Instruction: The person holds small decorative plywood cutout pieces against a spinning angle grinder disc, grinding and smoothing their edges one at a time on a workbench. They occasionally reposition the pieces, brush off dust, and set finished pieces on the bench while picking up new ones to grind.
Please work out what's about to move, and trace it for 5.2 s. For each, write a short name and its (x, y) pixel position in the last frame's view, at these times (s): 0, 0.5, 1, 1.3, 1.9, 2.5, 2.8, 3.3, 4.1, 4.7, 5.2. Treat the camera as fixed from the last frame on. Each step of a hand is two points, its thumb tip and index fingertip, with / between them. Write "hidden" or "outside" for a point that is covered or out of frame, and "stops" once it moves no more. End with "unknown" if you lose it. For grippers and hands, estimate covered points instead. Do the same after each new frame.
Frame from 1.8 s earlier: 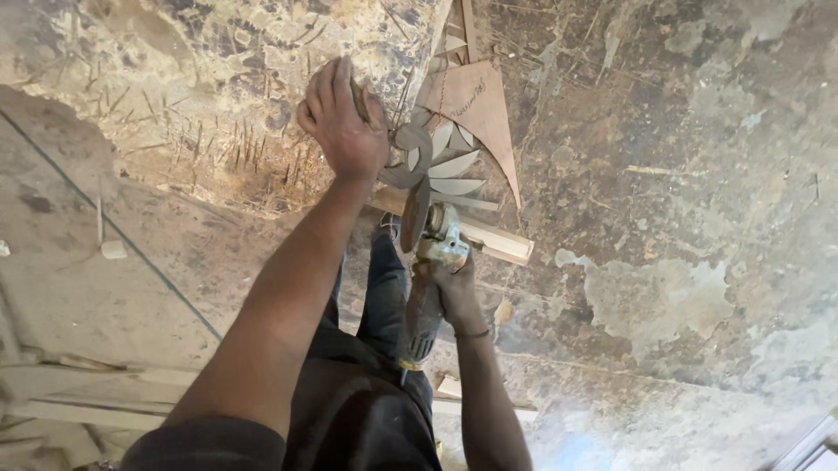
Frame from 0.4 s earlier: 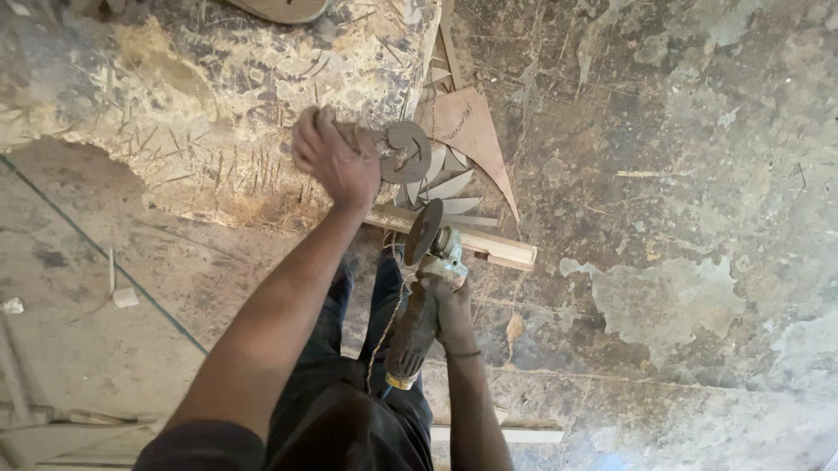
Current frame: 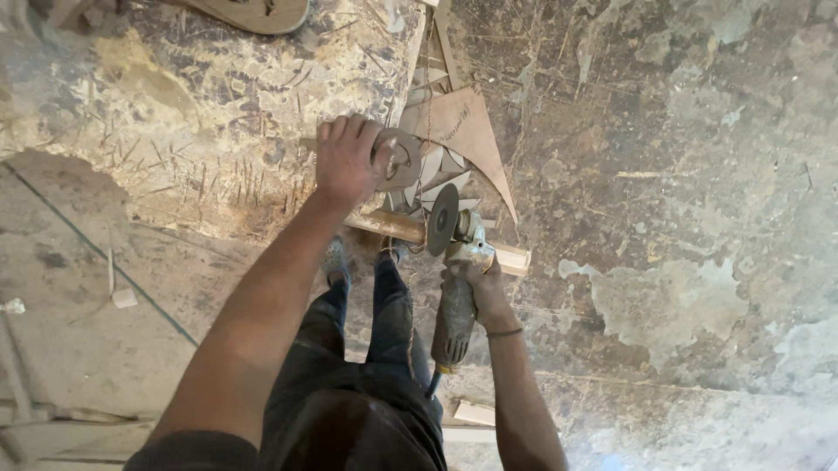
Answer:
angle grinder: (460, 279) (466, 243) (431, 277) (420, 289) (402, 282) (451, 277) (463, 242) (446, 269) (444, 258) (460, 237) (453, 254)
right hand: (456, 267)/(459, 248) (454, 231)/(464, 194) (427, 269)/(439, 239) (416, 275)/(425, 253) (403, 271)/(409, 254) (446, 265)/(445, 256) (454, 234)/(465, 199) (440, 260)/(451, 228) (438, 251)/(448, 222) (451, 227)/(459, 193) (446, 244)/(458, 212)

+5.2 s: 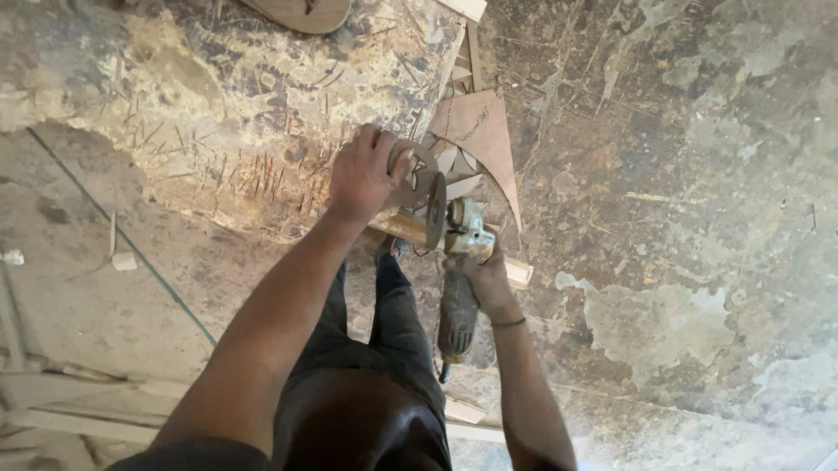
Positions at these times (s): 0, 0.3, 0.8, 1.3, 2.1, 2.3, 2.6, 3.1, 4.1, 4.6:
angle grinder: (460, 268) (428, 296) (445, 325) (470, 257) (423, 293) (402, 308) (436, 312) (456, 251) (419, 315) (431, 268)
scroll-shaped wooden cutout: (410, 175) (412, 178) (391, 198) (408, 177) (412, 184) (411, 187) (412, 178) stops
left hand: (404, 153)/(390, 140) (406, 154)/(405, 134) (405, 159)/(394, 148) (414, 141)/(405, 139) (419, 140)/(406, 138) (416, 135)/(403, 134) (403, 125)/(395, 122) (414, 129)/(397, 126) stops
right hand: (455, 258)/(470, 227) (428, 284)/(438, 262) (446, 315)/(450, 299) (464, 246)/(477, 219) (422, 283)/(439, 256) (402, 305)/(415, 280) (433, 308)/(437, 291) (451, 242)/(464, 216) (412, 314)/(432, 278) (428, 257)/(442, 236)

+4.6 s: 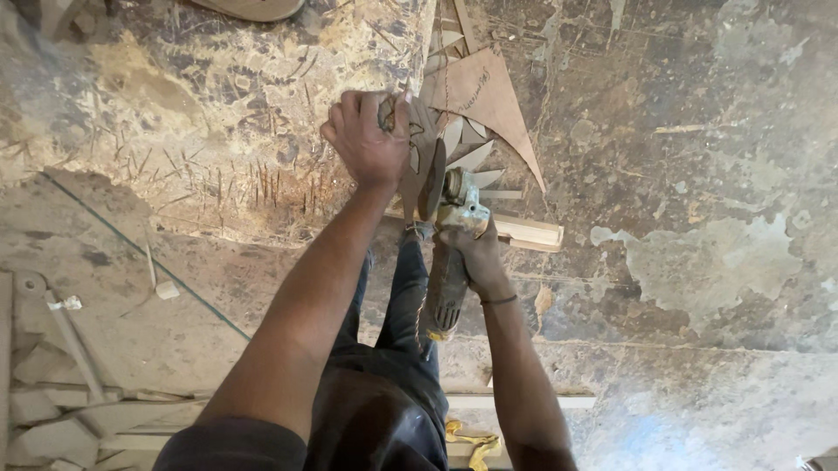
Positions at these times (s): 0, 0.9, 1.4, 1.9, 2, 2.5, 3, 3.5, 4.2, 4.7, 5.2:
angle grinder: (452, 245) (454, 287) (444, 278) (453, 306) (460, 305) (487, 295) (497, 278) (474, 266) (466, 247) (458, 248) (475, 261)
scroll-shaped wooden cutout: (416, 147) (417, 148) (416, 152) (406, 146) (405, 147) (394, 150) (383, 153) (373, 156) (379, 154) (379, 151) (393, 148)
right hand: (446, 234)/(457, 209) (443, 284)/(459, 246) (434, 275)/(452, 234) (443, 300)/(461, 257) (451, 298)/(469, 259) (487, 283)/(503, 262) (498, 259)/(515, 237) (481, 244)/(487, 222) (468, 229)/(478, 208) (463, 229)/(475, 206) (478, 251)/(478, 236)

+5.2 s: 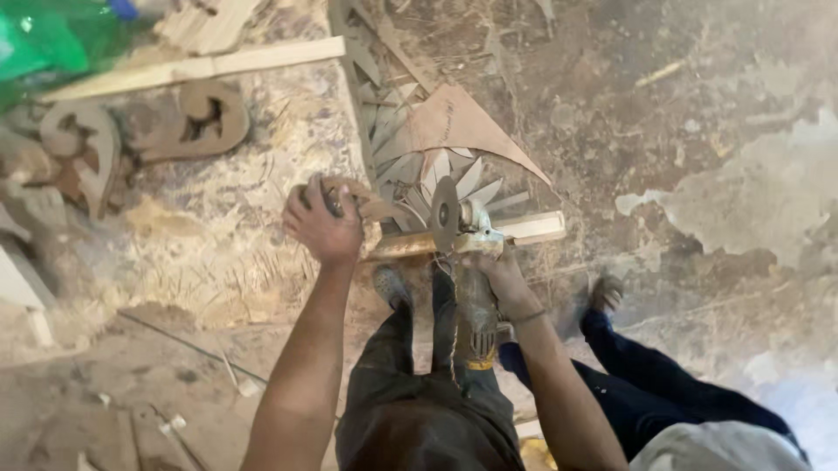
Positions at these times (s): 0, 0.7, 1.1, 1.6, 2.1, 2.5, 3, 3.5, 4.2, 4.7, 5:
angle grinder: (471, 272) (488, 262) (479, 241) (479, 235) (484, 234) (482, 233) (506, 235) (462, 251) (437, 250) (455, 259) (440, 245)
scroll-shaped wooden cutout: (363, 203) (368, 181) (372, 185) (378, 184) (378, 183) (377, 183) (369, 183) (378, 197) stops
left hand: (345, 191)/(316, 178) (334, 158)/(317, 156) (342, 154)/(326, 162) (343, 152)/(328, 163) (343, 151)/(325, 161) (341, 150)/(326, 163) (350, 179)/(322, 188) (363, 189)/(357, 182) stops
right hand: (469, 262)/(466, 249) (481, 257)/(477, 233) (469, 240)/(464, 216) (467, 237)/(464, 199) (472, 233)/(468, 199) (468, 233)/(465, 196) (495, 231)/(492, 209) (456, 242)/(453, 234) (433, 242)/(432, 227) (442, 248)/(446, 221) (432, 235)/(438, 217)

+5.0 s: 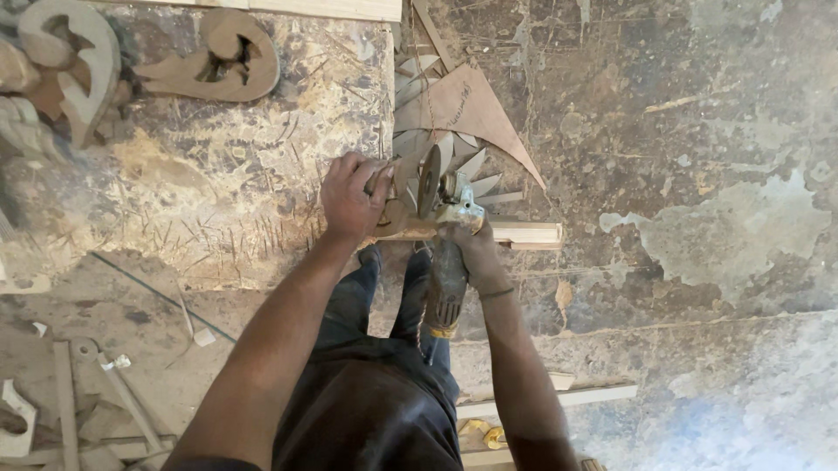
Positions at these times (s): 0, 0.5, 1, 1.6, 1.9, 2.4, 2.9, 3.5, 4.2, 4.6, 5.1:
angle grinder: (450, 242) (471, 259) (540, 248) (573, 273) (554, 305) (539, 322) (552, 321) (557, 276) (502, 227) (502, 208) (503, 202)
scroll-shaped wooden cutout: (399, 190) (399, 183) (361, 179) (213, 47) (206, 44) (227, 67) stops
scroll-shaped wooden cutout: (84, 62) (84, 62) (84, 62) (84, 62) (84, 62) (92, 66) (304, 196) (378, 163) (397, 168) stops
left hand: (386, 172)/(382, 165) (388, 169)/(381, 164) (347, 173)/(329, 173) (207, 45)/(197, 48) (192, 55)/(195, 75) (140, 102)/(121, 83) (280, 213)/(279, 189) (368, 162)/(357, 143) (389, 157)/(381, 152) stops
right hand: (445, 232)/(453, 213) (457, 252)/(463, 217) (539, 230)/(531, 219) (576, 261)/(572, 244) (557, 288)/(554, 269) (551, 312)/(544, 291) (567, 314)/(562, 288) (561, 260)/(554, 240) (493, 233)/(481, 187) (492, 218)/(473, 175) (494, 215)/(471, 171)

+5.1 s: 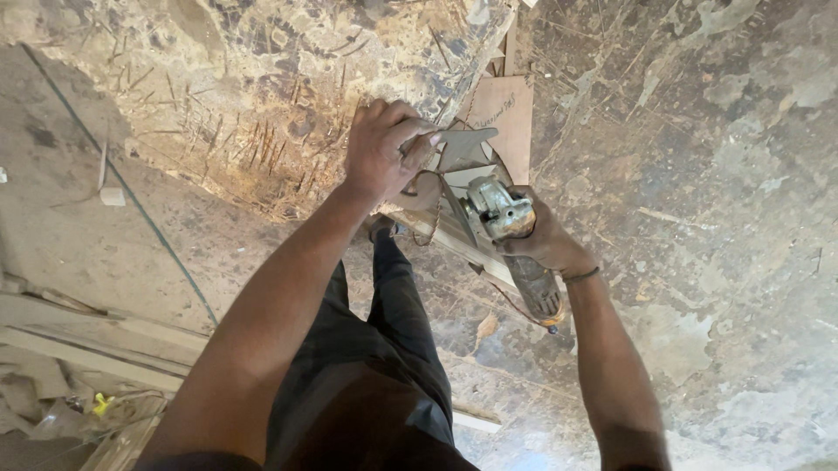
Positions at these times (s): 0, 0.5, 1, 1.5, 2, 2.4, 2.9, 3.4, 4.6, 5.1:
angle grinder: (513, 242) (474, 280) (485, 266) (500, 255) (502, 251) (448, 286) (462, 275) (425, 298) (448, 289) (494, 249)
left hand: (433, 141)/(430, 132) (431, 138)/(428, 129) (430, 140)/(426, 130) (432, 138)/(425, 130) (430, 140)/(425, 131) (433, 138)/(426, 130) (429, 137)/(424, 130) (422, 140)/(425, 123) (419, 144)/(407, 127) (419, 149)/(407, 126)
right hand: (499, 250)/(499, 196) (465, 277)/(481, 231) (471, 270)/(487, 222) (486, 261)/(496, 210) (488, 259)/(498, 205) (439, 285)/(466, 245) (452, 268)/(477, 227) (427, 290)/(452, 261) (448, 278)/(468, 246) (481, 246)/(500, 200)

